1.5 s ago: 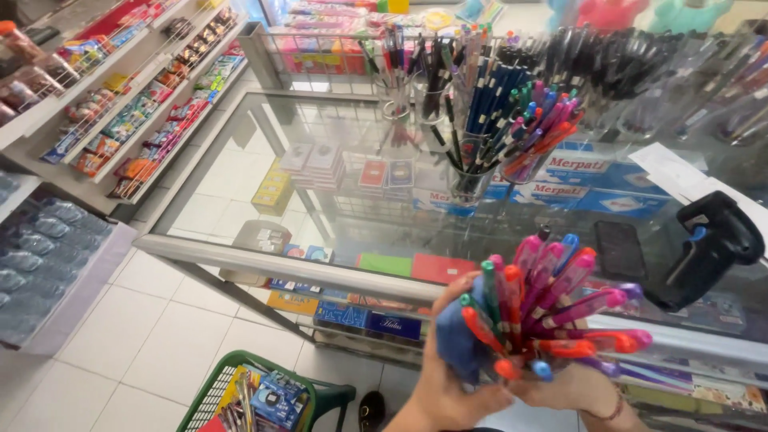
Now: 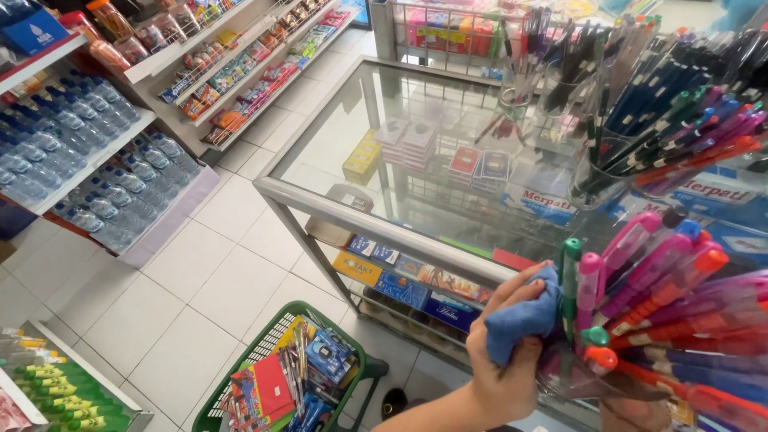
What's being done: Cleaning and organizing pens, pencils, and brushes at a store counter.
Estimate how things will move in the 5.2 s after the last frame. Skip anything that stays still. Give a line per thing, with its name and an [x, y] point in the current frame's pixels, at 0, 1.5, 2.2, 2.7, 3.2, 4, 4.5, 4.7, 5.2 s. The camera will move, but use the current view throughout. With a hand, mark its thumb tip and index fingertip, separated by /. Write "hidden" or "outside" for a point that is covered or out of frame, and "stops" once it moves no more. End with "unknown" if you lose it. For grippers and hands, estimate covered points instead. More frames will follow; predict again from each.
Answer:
glass cup of pink and orange pens: [630, 322] [416, 232] [397, 223] [383, 232] [387, 221] [531, 268] outside outside outside
blue cloth: [522, 316] [337, 228] [311, 234] [352, 247] [320, 223] [421, 232] [511, 209] stops
left hand: [540, 331]/[542, 290] [342, 236]/[347, 200] [315, 237]/[306, 199] [362, 256]/[370, 246] [325, 233]/[331, 211] [422, 220]/[431, 214] [593, 298]/[601, 215] outside outside
right hand: [634, 340]/[611, 272] [410, 264]/[431, 219] [363, 248]/[404, 212] [391, 255]/[404, 220] [359, 253]/[392, 215] [494, 269]/[573, 241] outside outside outside

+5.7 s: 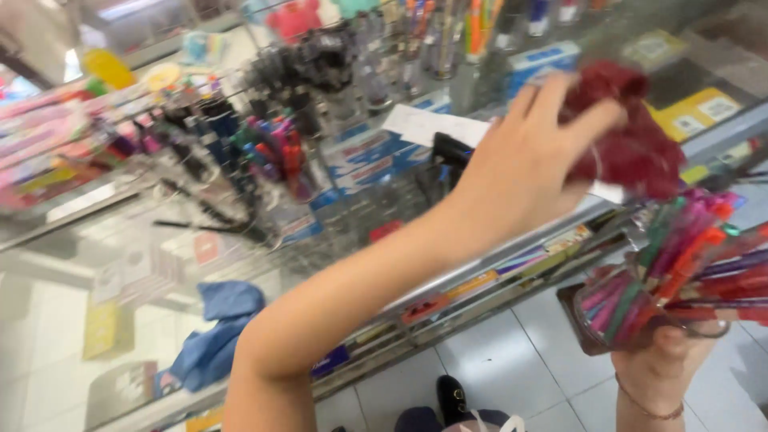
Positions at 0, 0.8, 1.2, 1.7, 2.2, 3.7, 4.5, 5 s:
glass cup of pink and orange pens: [658, 286] [261, 421] outside outside outside [119, 304] [106, 189] [113, 176]
red plaid cloth: [624, 132] outside outside outside outside [139, 332] stops
left hand: [582, 184]/[619, 112] outside outside outside outside [142, 355]/[132, 293] [150, 201]/[128, 186] [157, 192]/[128, 178]
right hand: [666, 335]/[676, 264] outside/[283, 367] outside/[202, 411] outside outside [198, 314]/[211, 273] [253, 296]/[242, 273] [324, 280]/[309, 262]

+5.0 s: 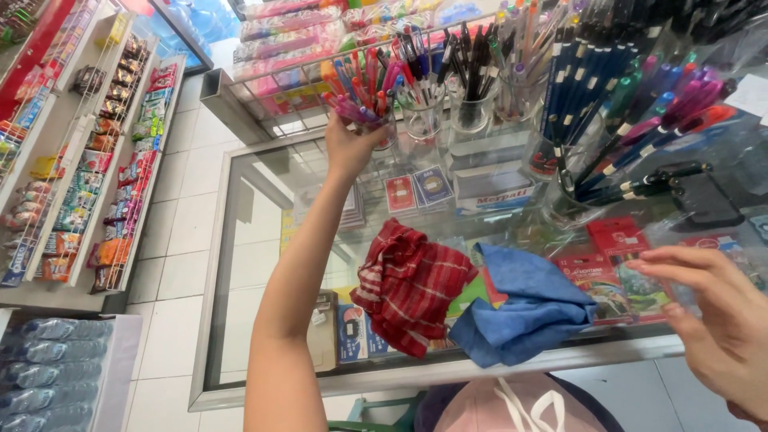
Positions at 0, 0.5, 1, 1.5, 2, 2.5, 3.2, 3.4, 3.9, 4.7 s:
blue cloth: [523, 307] [523, 307] [523, 307] [533, 315] [711, 342] outside outside outside outside outside
glass cup of dark green and blue pencils: [593, 182] [593, 182] [589, 188] [653, 248] [751, 282] outside outside outside outside [717, 387]
left hand: [389, 128]/[360, 105] [390, 149]/[344, 120] [463, 261]/[437, 217] [522, 355]/[558, 300] [748, 384]/[676, 277] outside outside outside outside/[685, 318] outside/[641, 359]
right hand: [667, 303]/[643, 272] [714, 250]/[751, 215] [545, 225]/[585, 174] [643, 283]/[620, 210] [752, 365]/[702, 261] outside outside outside outside/[713, 331] outside/[686, 308]

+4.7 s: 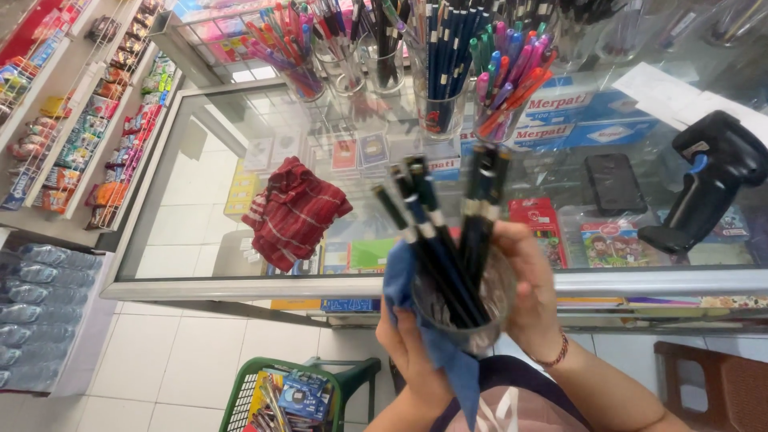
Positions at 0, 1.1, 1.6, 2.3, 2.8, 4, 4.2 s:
blue cloth: [427, 324] [396, 259] [380, 200] stops
red plaid cloth: [295, 212] [295, 212] [295, 212] [287, 227] [264, 215] [271, 223] [299, 207]
glass cup of dark green and blue pencils: [458, 270] [429, 223] [430, 192] [341, 222] [343, 221] [303, 205] [274, 213]
left hand: [406, 298]/[412, 248] [393, 224]/[410, 234] [374, 220]/[356, 160] [310, 257]/[283, 206] [291, 267]/[284, 210] [299, 242]/[294, 211] [302, 223]/[315, 203]
right hand: [522, 284]/[485, 229] [393, 265]/[436, 199] [399, 240]/[441, 190] [328, 290]/[360, 218] [358, 300]/[356, 220] [282, 252]/[341, 195] [262, 252]/[319, 181]

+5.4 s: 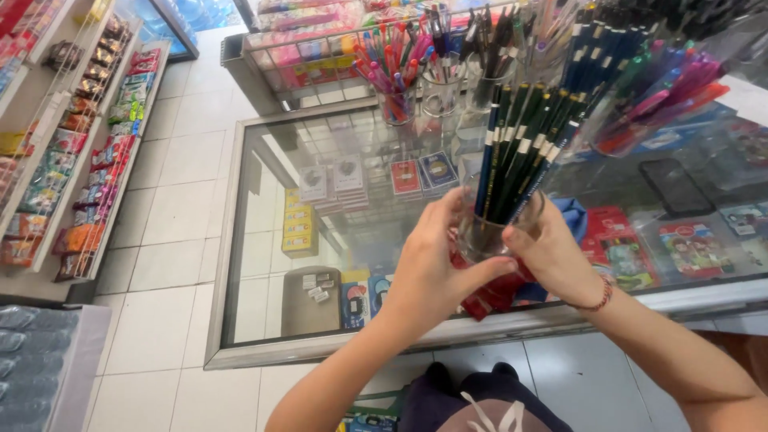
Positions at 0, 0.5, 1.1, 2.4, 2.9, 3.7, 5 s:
blue cloth: [569, 223] [569, 223] [569, 223] [569, 223] [564, 247] [725, 267] [690, 261]
red plaid cloth: [494, 288] [494, 288] [494, 288] [501, 211] [423, 196] stops
glass cup of dark green and blue pencils: [504, 194] [289, 131] [247, 97] [257, 99] stops
glass cup of green, purple and multicolored pens: [648, 106] [648, 106] [648, 106] [674, 106] [728, 110] [757, 200] outside
left hand: [511, 264]/[469, 187] [317, 158]/[273, 127] [279, 114]/[233, 106] [480, 236]/[494, 201] [562, 273]/[573, 221] [707, 301]/[707, 257] [699, 283]/[675, 234]
right hand: [512, 230]/[492, 186] [564, 226]/[567, 167] [694, 254]/[692, 226] [624, 125]/[674, 98] [671, 139]/[730, 99] [708, 245]/[665, 208] [719, 317]/[737, 253]

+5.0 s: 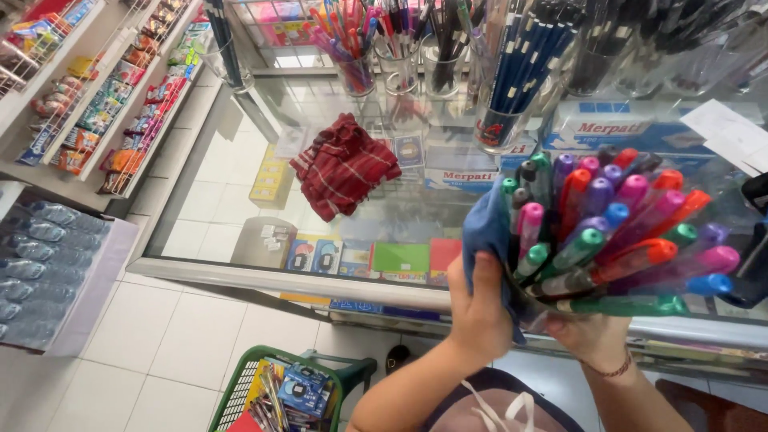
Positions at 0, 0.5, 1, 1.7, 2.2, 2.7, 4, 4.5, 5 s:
blue cloth: [487, 242] [460, 251] [464, 271] [457, 239] [464, 258] [422, 211] hidden hidden hidden
red plaid cloth: [344, 166] [344, 166] [344, 166] [344, 166] [344, 166] [344, 166] [329, 192] [366, 172] [324, 187]
glass cup of green, purple and multicolored pens: [588, 246] [525, 221] [524, 254] [537, 211] [520, 190] [516, 171] [345, 156] [442, 223] [398, 187]
left hand: [483, 261]/[501, 222] [475, 262]/[482, 226] [444, 236]/[480, 235] [454, 255]/[466, 232] [451, 233]/[470, 238] [394, 200]/[381, 146] [357, 231]/[324, 174] [329, 213]/[369, 200] [333, 232]/[302, 175]
right hand: [537, 310]/[569, 254] [516, 297]/[550, 210] [579, 295]/[526, 217] [524, 262]/[533, 206] [490, 227]/[534, 178] [506, 198]/[559, 157] [367, 205]/[406, 170] [437, 218]/[438, 209] [371, 227]/[399, 201]

